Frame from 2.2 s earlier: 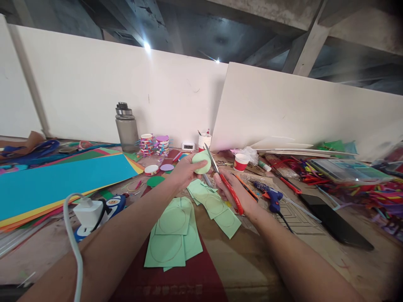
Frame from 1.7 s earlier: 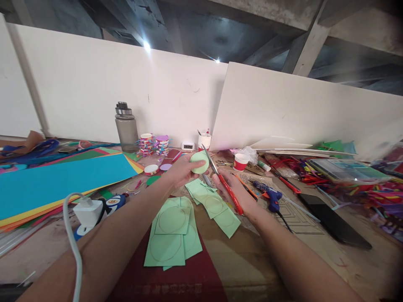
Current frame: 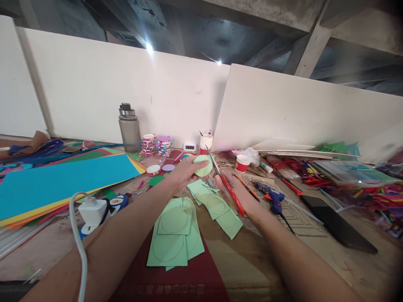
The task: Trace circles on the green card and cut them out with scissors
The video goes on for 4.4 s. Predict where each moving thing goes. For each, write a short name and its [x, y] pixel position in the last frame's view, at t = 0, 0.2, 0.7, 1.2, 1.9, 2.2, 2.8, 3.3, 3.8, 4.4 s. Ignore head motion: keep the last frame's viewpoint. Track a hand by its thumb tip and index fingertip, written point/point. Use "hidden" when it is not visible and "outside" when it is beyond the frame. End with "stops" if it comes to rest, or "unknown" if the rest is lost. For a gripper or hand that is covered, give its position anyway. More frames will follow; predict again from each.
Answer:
light green card circle: [203, 165] [202, 165] [200, 165] [200, 164] [201, 166] [199, 167] [201, 166] [199, 167] [196, 163] [195, 161]
left hand: [212, 162]/[210, 162] [213, 163]/[209, 164] [213, 164]/[209, 163] [212, 161]/[208, 160] [213, 165]/[208, 165] [210, 166]/[207, 165] [211, 165]/[208, 164] [209, 168]/[206, 167] [202, 160]/[199, 158] [195, 159]/[195, 160]
right hand: [213, 179]/[212, 181] [213, 177]/[214, 182] [212, 179]/[220, 187] [212, 179]/[216, 185] [212, 179]/[219, 187] [212, 179]/[219, 189] [212, 179]/[217, 187] [211, 181]/[217, 190] [224, 182]/[225, 180] [212, 186]/[209, 174]

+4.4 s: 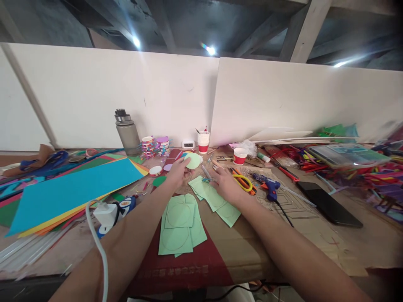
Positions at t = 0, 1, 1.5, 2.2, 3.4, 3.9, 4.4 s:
light green card circle: [193, 159] [189, 159] [193, 160] [196, 166] [183, 181] stops
light green card piece with traced circle: [179, 215] [179, 215] [179, 215] [179, 215] [182, 212] [202, 163] [190, 161]
left hand: [193, 158]/[193, 158] [193, 159]/[189, 159] [197, 162]/[192, 163] [192, 156]/[190, 163] [178, 155]/[179, 162] [178, 148]/[193, 161] [190, 160]/[190, 157]
right hand: [212, 181]/[208, 170] [225, 150]/[222, 151] [193, 156]/[193, 159] [193, 178]/[195, 160] [185, 222]/[181, 202] [204, 158]/[211, 166] [209, 156]/[209, 161]

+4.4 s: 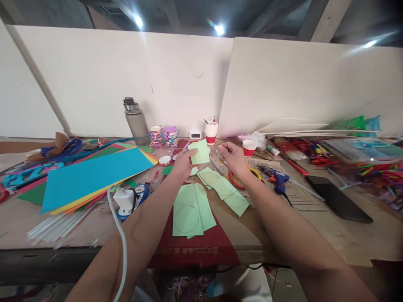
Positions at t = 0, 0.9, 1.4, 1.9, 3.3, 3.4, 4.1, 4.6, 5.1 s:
red-handled scissors: [231, 175] [244, 167] [222, 156] [224, 167] stops
left hand: [199, 151]/[199, 148] [197, 152]/[194, 150] [197, 151]/[195, 148] [204, 151]/[201, 147] [205, 150]/[201, 146] [205, 150]/[201, 147] [205, 150]/[201, 147] [208, 152]/[204, 148] [208, 153]/[203, 150]
right hand: [219, 147]/[217, 152] [236, 160]/[236, 161] [218, 157]/[215, 148] [213, 166]/[216, 171] stops

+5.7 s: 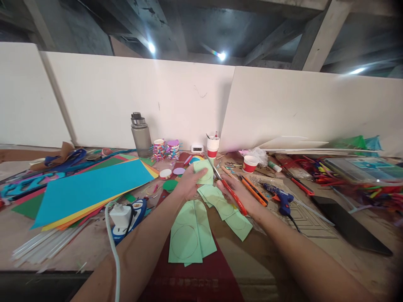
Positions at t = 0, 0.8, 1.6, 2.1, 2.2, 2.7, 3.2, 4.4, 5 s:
left hand: [211, 169]/[207, 165] [211, 170]/[209, 167] [209, 170]/[208, 168] [210, 167]/[209, 163] [212, 168]/[210, 164] [212, 169]/[210, 165] [211, 170]/[209, 166] [198, 157]/[201, 158] [214, 168]/[209, 164]

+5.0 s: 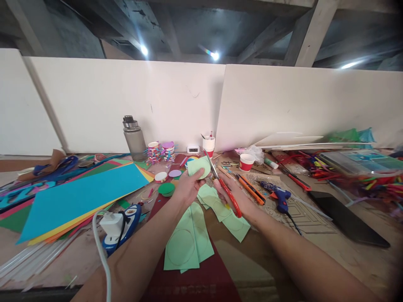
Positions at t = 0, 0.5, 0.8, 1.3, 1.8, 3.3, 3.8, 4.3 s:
left hand: [208, 169]/[203, 165] [207, 169]/[203, 161] [207, 169]/[203, 166] [207, 171]/[204, 167] [200, 165]/[201, 165] [206, 170]/[204, 165] stops

